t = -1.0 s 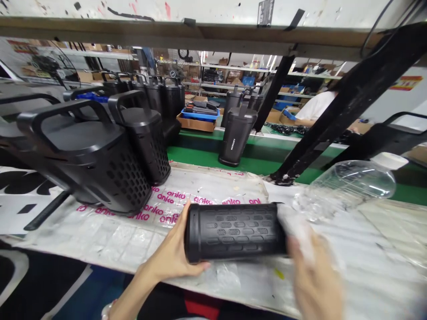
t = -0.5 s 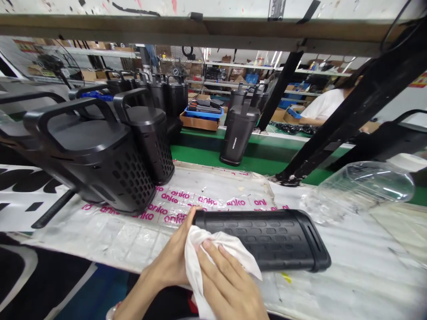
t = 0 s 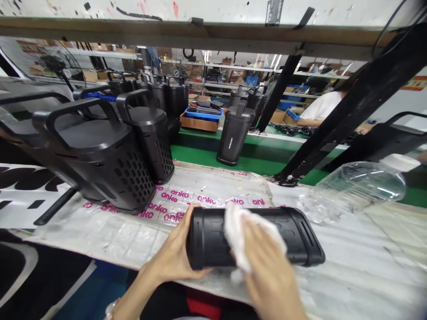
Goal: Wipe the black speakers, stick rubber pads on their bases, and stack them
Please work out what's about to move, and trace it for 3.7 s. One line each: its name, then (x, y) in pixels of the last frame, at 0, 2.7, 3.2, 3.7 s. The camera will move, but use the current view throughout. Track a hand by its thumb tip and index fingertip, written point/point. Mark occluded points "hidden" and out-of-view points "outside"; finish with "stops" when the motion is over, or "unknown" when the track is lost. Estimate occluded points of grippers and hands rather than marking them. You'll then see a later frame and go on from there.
black speaker with handle: (254, 237) (294, 260) (311, 251) (290, 256)
white wiping cloth: (246, 233) hidden hidden (388, 158)
left hand: (206, 269)/(191, 206) outside/(214, 228) (229, 282)/(205, 203) (285, 249)/(252, 162)
right hand: (256, 258)/(244, 232) (349, 258)/(352, 257) unknown

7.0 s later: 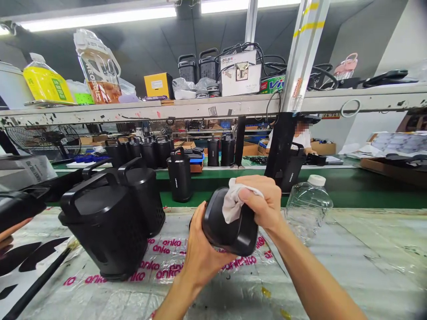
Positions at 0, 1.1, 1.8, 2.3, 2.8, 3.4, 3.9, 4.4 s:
black speaker with handle: hidden (204, 209) (227, 241) (241, 242) (227, 220) (210, 173) (206, 178) (206, 178)
white wiping cloth: (235, 200) (261, 220) (283, 233) (316, 241) (291, 212) (209, 184) (240, 158) (237, 149)
black speaker with handle: (292, 169) (292, 169) (292, 169) (292, 169) (292, 169) (292, 169) (292, 169) (234, 167)
right hand: (240, 191)/(258, 209) (263, 201)/(266, 221) (265, 212)/(264, 223) (324, 218)/(310, 233) (271, 180)/(270, 191) (201, 183)/(206, 187) (228, 154)/(231, 151) (235, 146)/(240, 146)

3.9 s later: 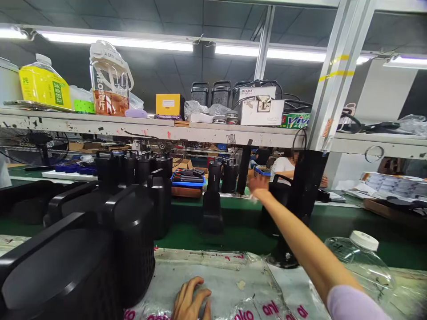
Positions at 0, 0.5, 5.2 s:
white wiping cloth: (252, 191) (250, 181) outside
black speaker with handle: (275, 204) (260, 212) (270, 247)
right hand: (239, 185)/(242, 182) (248, 178)/(252, 178) unknown

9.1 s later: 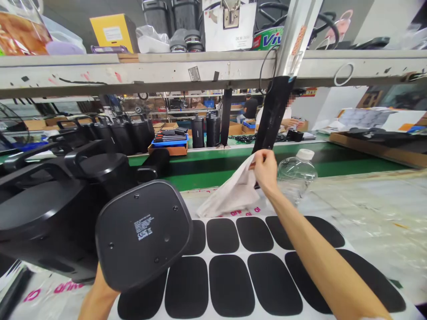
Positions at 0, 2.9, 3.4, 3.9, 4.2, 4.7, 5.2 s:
white wiping cloth: (232, 191) (238, 213) stops
black speaker with handle: hidden hidden hidden (216, 247) (213, 251) (213, 257) (215, 257)
black rubber pad: (232, 284) (237, 293) (231, 290) (375, 292) (303, 276) (242, 290) (241, 281)
right hand: (255, 152)/(255, 156) (244, 274)/(241, 273) (245, 275)/(236, 285) (409, 309)/(407, 288) (341, 287)/(333, 266) (272, 303)/(272, 265) (265, 294)/(271, 270)

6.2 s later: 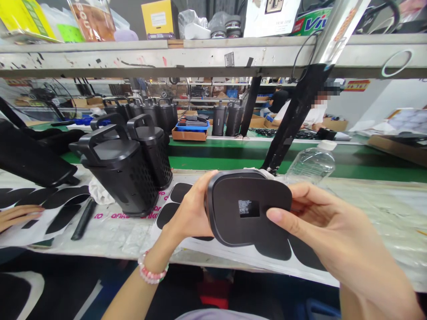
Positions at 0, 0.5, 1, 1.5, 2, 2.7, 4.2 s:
right hand: (267, 208)/(275, 205) (270, 207)/(276, 201) (268, 203)/(272, 200) stops

